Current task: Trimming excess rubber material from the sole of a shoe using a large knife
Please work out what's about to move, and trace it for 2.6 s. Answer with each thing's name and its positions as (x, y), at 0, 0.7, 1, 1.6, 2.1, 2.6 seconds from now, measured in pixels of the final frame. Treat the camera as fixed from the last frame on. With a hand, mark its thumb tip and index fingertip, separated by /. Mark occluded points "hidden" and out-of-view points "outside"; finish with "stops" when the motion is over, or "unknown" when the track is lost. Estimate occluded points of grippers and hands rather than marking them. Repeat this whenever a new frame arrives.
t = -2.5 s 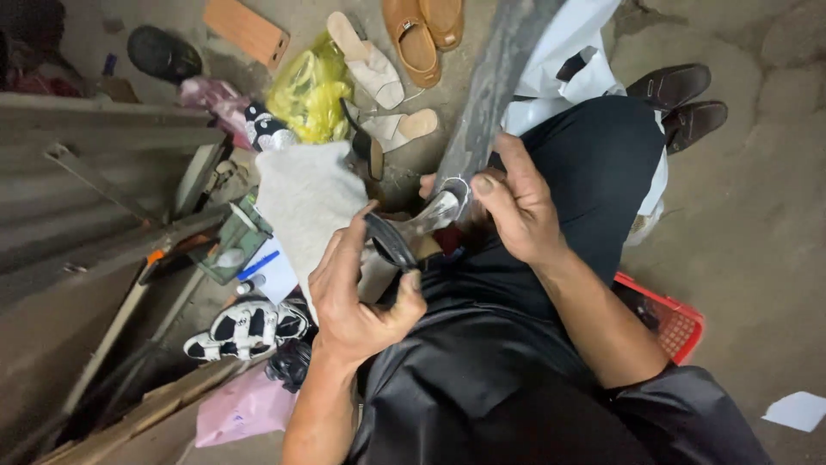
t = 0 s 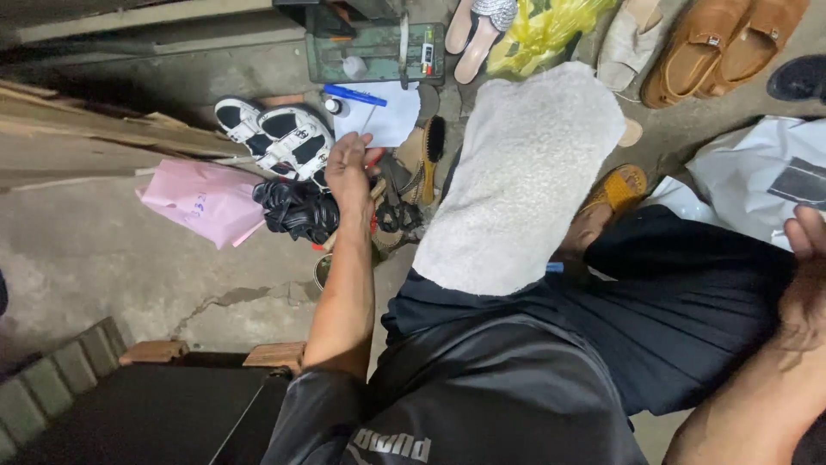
dark rubber strip with white outline: (803, 183) (797, 213) (795, 213) (775, 206) outside outside
thin silver marking pen refill: (368, 119) (379, 89) (390, 77) stops
left hand: (359, 142)/(355, 134) (372, 109)/(372, 108) (382, 93)/(382, 95) (393, 215)/(386, 222) (411, 212)/(397, 218) (387, 255)/(382, 242)
right hand: outside outside/(824, 239) outside/(824, 234) (816, 241)/(787, 242) (774, 220)/(796, 238) (778, 221)/(799, 218)

